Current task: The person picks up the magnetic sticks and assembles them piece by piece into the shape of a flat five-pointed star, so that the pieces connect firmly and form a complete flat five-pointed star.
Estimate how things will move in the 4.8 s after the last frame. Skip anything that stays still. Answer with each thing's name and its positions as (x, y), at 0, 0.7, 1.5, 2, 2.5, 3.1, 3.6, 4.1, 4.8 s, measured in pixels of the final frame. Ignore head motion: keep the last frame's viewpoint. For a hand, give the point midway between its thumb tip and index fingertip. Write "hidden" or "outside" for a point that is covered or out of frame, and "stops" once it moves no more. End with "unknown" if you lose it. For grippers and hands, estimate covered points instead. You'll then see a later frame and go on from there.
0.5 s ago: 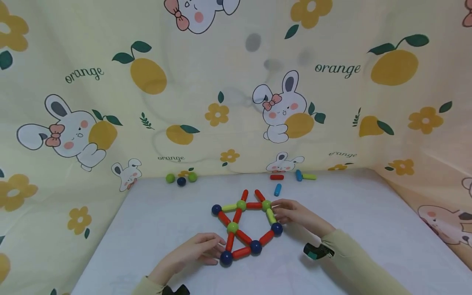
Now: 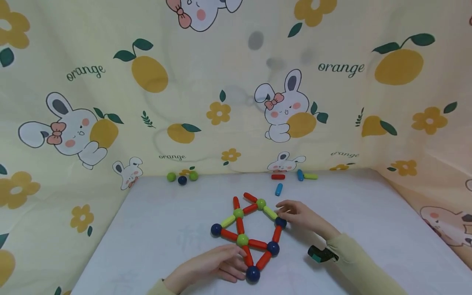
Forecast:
dark blue magnetic ball: (182, 180) (182, 180) (182, 180) (185, 188) (205, 192) (233, 193) (234, 194) stops
left hand: (248, 253) (203, 179) (184, 166) (193, 186) (211, 188) (239, 189) stops
right hand: (281, 210) (283, 214) (282, 214) (282, 214) (282, 214) (282, 214) (282, 213) (265, 194) (252, 195)

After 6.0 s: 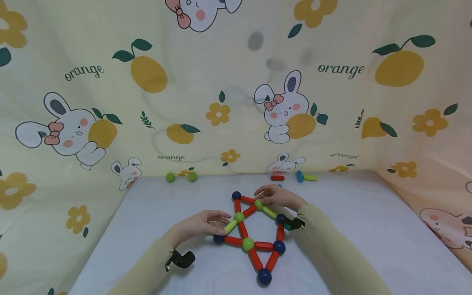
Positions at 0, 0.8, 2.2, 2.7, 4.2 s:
magnetic stick-and-ball star frame: (252, 234) (246, 230) (238, 228) stops
dark blue magnetic ball: (237, 196) (246, 191) stops
blue magnetic stick: (280, 187) (277, 193) (280, 197) (274, 207) (271, 209)
left hand: (233, 222) (220, 214) (214, 208) stops
right hand: (262, 198) (281, 189) (283, 197) (277, 207) (313, 178)

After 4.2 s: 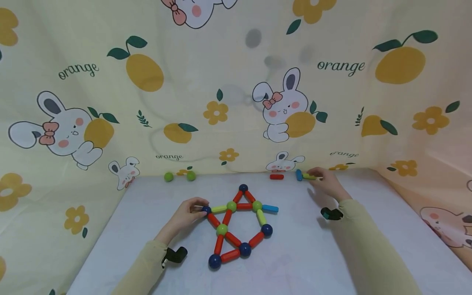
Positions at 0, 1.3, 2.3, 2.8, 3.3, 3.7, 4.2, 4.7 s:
dark blue magnetic ball: (243, 188) (243, 188) (243, 188) (243, 188) (243, 188) (243, 188) (243, 188) (223, 189)
blue magnetic stick: (270, 209) (270, 209) (270, 209) (270, 209) (270, 209) (270, 209) (270, 209) (256, 193)
lime green magnetic stick: (310, 176) (315, 183) (298, 207) (281, 221) (276, 223) (277, 223) (277, 221) (269, 199)
left hand: (212, 208) (212, 208) (211, 208) (211, 208) (211, 207) (212, 204) (211, 198) (213, 217)
right hand: (312, 177) (315, 182) (297, 208) (280, 224) (276, 225) (281, 223) (274, 237) (275, 213)

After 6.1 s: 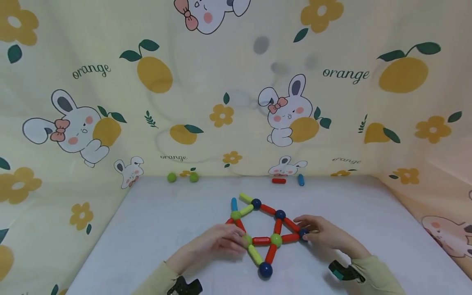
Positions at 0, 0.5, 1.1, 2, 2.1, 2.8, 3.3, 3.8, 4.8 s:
dark blue magnetic ball: (221, 233) (228, 243) stops
green magnetic ball: (194, 177) (194, 177) (195, 176) (224, 190) (225, 191) (231, 196) stops
left hand: (244, 229) (191, 166) (195, 164) (231, 189) (233, 190) stops
right hand: (301, 229) (305, 213) (305, 214) (306, 215) (305, 215) (293, 200) (259, 188) (248, 194) (253, 190)

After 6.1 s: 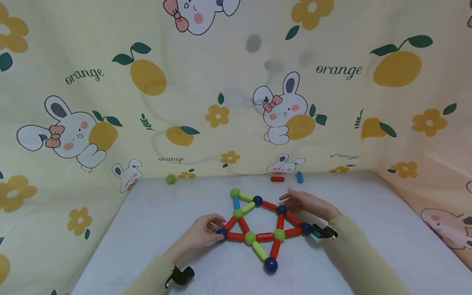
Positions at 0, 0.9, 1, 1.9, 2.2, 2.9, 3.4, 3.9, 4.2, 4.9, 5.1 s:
magnetic stick-and-ball star frame: (262, 225) (246, 228) stops
dark blue magnetic ball: (222, 234) (209, 210) stops
green magnetic ball: (235, 193) (247, 189) stops
red magnetic stick: (277, 179) (277, 179) (277, 179) (276, 186) (275, 188) (271, 205) stops
blue magnetic stick: (299, 177) (299, 177) (299, 177) (299, 177) (299, 177) (299, 177) (299, 177) (300, 177) (299, 177) (295, 186) (292, 194)
left hand: (229, 228) (214, 210) stops
right hand: (287, 195) (288, 181) (288, 178) (280, 184) (278, 188) (274, 204) (294, 185) (305, 177) (302, 177) (297, 186) (293, 194)

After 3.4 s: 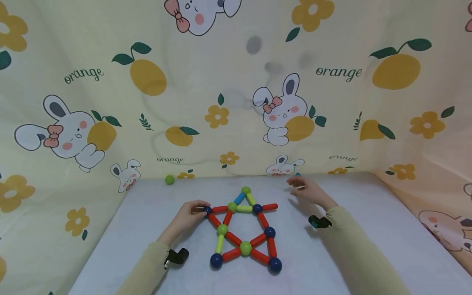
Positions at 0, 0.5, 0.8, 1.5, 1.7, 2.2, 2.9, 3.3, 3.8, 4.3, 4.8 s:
blue magnetic stick: (298, 175) (299, 178) (298, 179) (294, 188) (291, 195) (285, 222) (277, 224) stops
right hand: (293, 187) (304, 178) (301, 179) (296, 187) (292, 195) (286, 223) (280, 220) (279, 202) (278, 207) (288, 208) (279, 256)

